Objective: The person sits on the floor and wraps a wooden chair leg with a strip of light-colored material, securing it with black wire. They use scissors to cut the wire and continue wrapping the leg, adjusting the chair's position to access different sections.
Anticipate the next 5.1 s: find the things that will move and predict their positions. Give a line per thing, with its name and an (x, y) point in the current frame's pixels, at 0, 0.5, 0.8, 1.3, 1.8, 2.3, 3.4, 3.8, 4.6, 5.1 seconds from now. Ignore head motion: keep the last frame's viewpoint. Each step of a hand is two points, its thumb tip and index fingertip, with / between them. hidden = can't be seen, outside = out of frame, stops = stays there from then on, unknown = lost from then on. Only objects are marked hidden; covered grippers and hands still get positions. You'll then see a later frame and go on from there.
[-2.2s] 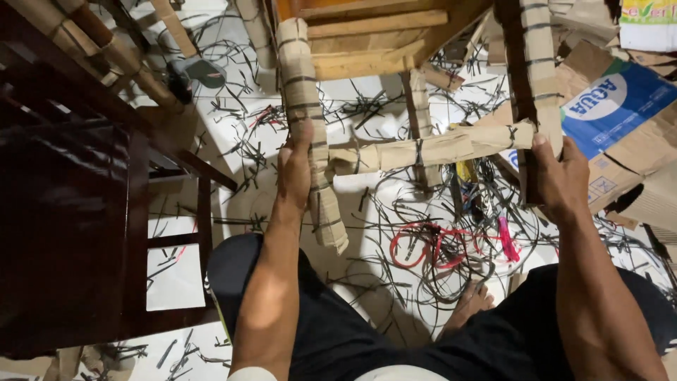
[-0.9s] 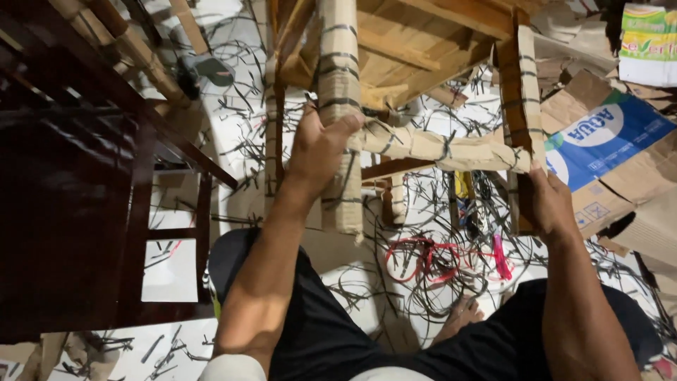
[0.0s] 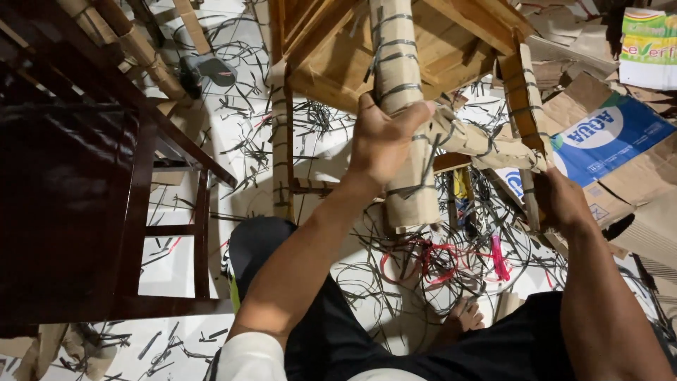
light wooden chair with wrapped legs: (397, 74) (399, 64) (384, 68) (375, 79) (383, 84) (371, 99) (349, 107) (350, 111) stops
left hand: (434, 110)/(419, 106) (460, 92)/(424, 88) (429, 98)/(411, 87) (310, 150)/(275, 133) (318, 146)/(279, 121) (301, 140)/(260, 108) (282, 136)/(244, 117) (289, 140)/(247, 109) (290, 152)/(257, 125) (288, 152)/(259, 127)
right hand: (551, 167)/(542, 190) (521, 117)/(497, 73) (454, 134)/(472, 65) (507, 124)/(504, 61) (529, 121)/(508, 73) (508, 129)/(488, 96) (464, 156)/(462, 127) (437, 155)/(460, 128) (430, 177)/(463, 138) (434, 181)/(462, 141)

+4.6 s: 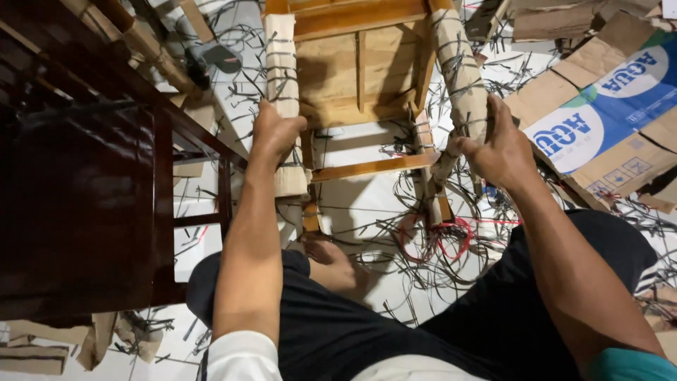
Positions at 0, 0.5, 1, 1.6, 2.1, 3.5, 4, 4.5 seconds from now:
light wooden chair with wrapped legs: (362, 85) (365, 84) (366, 83) (374, 88) (386, 90) (378, 65) (384, 89) (384, 89)
brown cardboard strip: hidden hidden hidden hidden hidden hidden (578, 171) (526, 187)
left hand: (306, 131)/(270, 107) (303, 131)/(272, 109) (299, 135)/(266, 115) (325, 115)/(295, 104) (332, 106)/(293, 105) (320, 78)/(306, 65) (338, 85)/(320, 56) (502, 226)/(509, 182)
right hand: (455, 142)/(488, 96) (460, 146)/(488, 100) (468, 147)/(491, 98) (484, 130)/(509, 79) (506, 97)/(518, 90) (520, 162)/(522, 168) (565, 153)/(588, 173) (541, 182)/(526, 170)

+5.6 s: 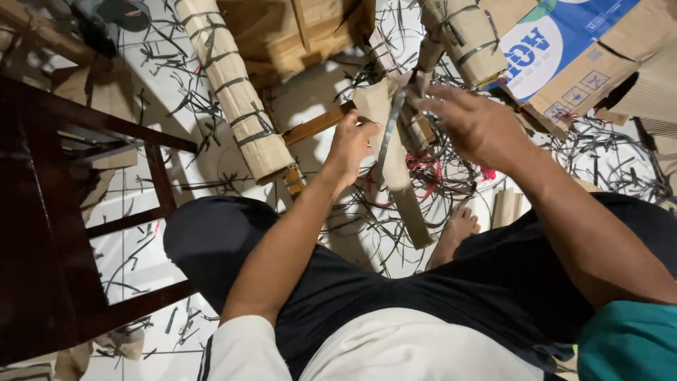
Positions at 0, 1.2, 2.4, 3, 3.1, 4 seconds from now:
brown cardboard strip: (389, 157) (347, 121) (351, 105) (351, 100) (349, 95) (345, 110)
black plastic tie strip: (392, 122) (415, 124) (399, 126) hidden hidden hidden
left hand: (383, 131)/(379, 120) (298, 125)/(302, 132) (303, 121)/(295, 129) (301, 121)/(298, 123) (299, 121)/(301, 118) (285, 118)/(315, 139)
right hand: (445, 126)/(426, 116) (428, 106)/(427, 106) (405, 95)/(388, 113) (451, 86)/(431, 93) (435, 90)/(425, 90) (408, 78)/(403, 94)

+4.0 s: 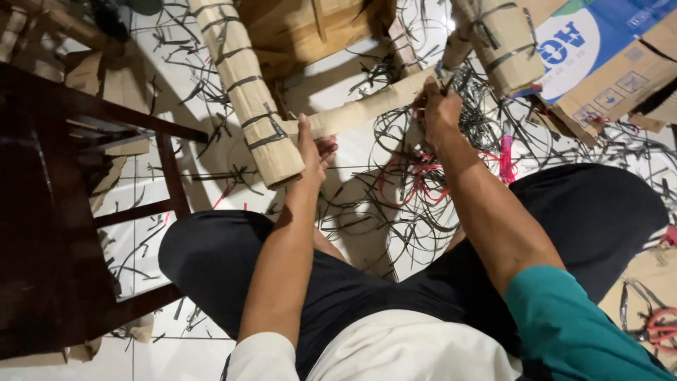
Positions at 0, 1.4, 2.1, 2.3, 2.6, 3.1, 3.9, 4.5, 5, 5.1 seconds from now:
brown cardboard strip: (362, 109) (373, 91) (381, 85) (374, 92) (373, 93) (377, 98) (372, 114) (383, 105) (395, 108) (395, 108)
black plastic tie strip: hidden hidden hidden hidden hidden hidden (427, 117) (416, 136) (387, 111) (391, 109)
left hand: (300, 116)/(329, 137) (376, 102)/(372, 95) (421, 99)/(411, 88) (420, 86)/(414, 94) (429, 81)/(424, 80) (428, 100)/(425, 83) (435, 99)/(428, 98) (425, 97)/(425, 95) (397, 63)/(393, 47) (403, 66)/(397, 50)
right hand: (431, 78)/(424, 94) (423, 81)/(417, 88) (427, 90)/(421, 87) (431, 91)/(424, 89) (430, 92)/(425, 93) (449, 82)/(429, 98) (420, 140)/(419, 150) (405, 185)/(406, 187) (419, 207)/(425, 203) (412, 189)/(418, 188)

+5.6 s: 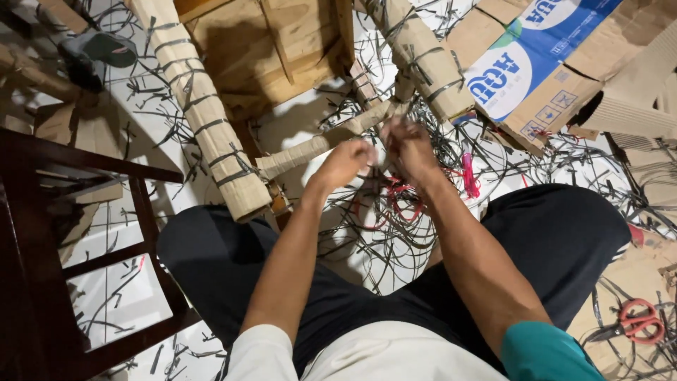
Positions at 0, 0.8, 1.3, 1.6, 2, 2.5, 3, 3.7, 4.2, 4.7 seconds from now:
black plastic tie strip: (379, 143) (354, 131) (359, 132) (394, 152) (349, 152) (375, 154) (365, 152) (365, 140) (365, 141) (368, 134)
left hand: (368, 158)/(373, 160) (358, 113)/(356, 121) (337, 102)/(345, 108) (389, 182)/(390, 181) (323, 107)/(331, 103) (384, 169)/(382, 172) (349, 117)/(351, 121) (359, 141)/(363, 136) (362, 141)/(363, 139) (363, 144)/(366, 144)
right hand: (393, 125)/(384, 142) (365, 139)/(360, 146) (366, 145)/(363, 159) (417, 115)/(411, 119) (360, 160)/(351, 172) (387, 115)/(377, 120) (361, 151)/(365, 160) (364, 143)/(364, 145) (364, 146)/(362, 148) (370, 146)/(368, 145)

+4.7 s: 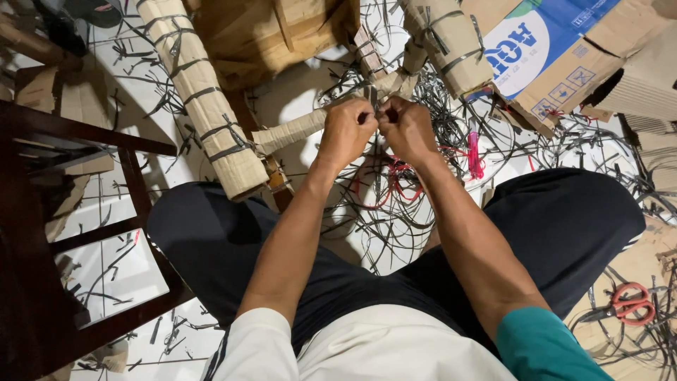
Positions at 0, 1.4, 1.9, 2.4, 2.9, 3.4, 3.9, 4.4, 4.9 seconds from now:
black plastic tie strip: (376, 109) (375, 113) (373, 111) (378, 108) (383, 131) (381, 136) (385, 135) (407, 128) (382, 126)
left hand: (370, 119)/(373, 120) (376, 119)/(374, 115) (367, 104)/(369, 103) (357, 97)/(360, 98) (350, 149)/(357, 150) (356, 192)/(356, 190) (350, 172)/(350, 171) (392, 140)/(393, 144) (380, 120)/(382, 131)
right hand: (377, 122)/(376, 121) (383, 108)/(381, 112) (386, 110)/(383, 114) (393, 107)/(389, 108) (439, 91)/(439, 98) (444, 92)/(440, 76) (462, 101)/(464, 93) (459, 103)/(465, 96) (382, 132)/(378, 148)

